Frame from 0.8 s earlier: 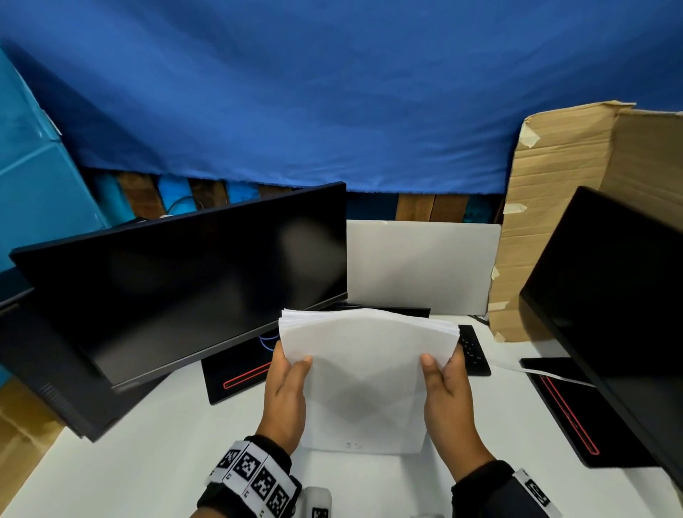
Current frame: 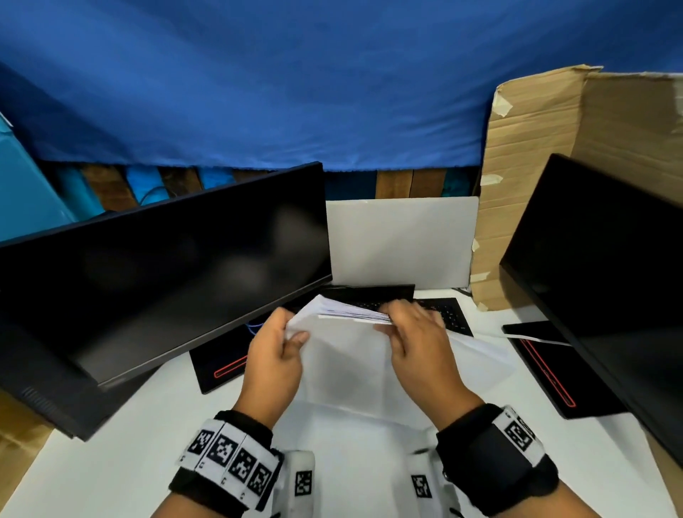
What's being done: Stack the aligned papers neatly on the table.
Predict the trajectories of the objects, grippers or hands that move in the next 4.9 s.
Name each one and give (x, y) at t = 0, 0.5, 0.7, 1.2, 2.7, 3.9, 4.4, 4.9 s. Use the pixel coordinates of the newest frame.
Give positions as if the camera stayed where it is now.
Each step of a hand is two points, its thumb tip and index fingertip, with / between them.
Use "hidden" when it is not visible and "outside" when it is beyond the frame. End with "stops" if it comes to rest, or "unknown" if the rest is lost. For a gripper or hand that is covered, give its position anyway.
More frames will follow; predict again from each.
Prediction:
stack of white paper: (371, 365) (363, 372) (355, 367) (351, 380) (352, 370) (348, 384) (354, 338) (359, 363)
left hand: (303, 330)/(307, 331) (269, 363)/(272, 343) (265, 376)/(264, 375) (267, 390)/(265, 382) (261, 375)/(264, 386) (265, 376)/(268, 363) (293, 329)/(294, 309) (299, 370)/(305, 374)
right hand: (390, 331)/(383, 327) (440, 365)/(446, 341) (438, 370)/(438, 357) (437, 370)/(440, 354) (439, 370)/(440, 375) (354, 399)/(329, 375) (407, 336)/(408, 313) (410, 372)/(405, 361)

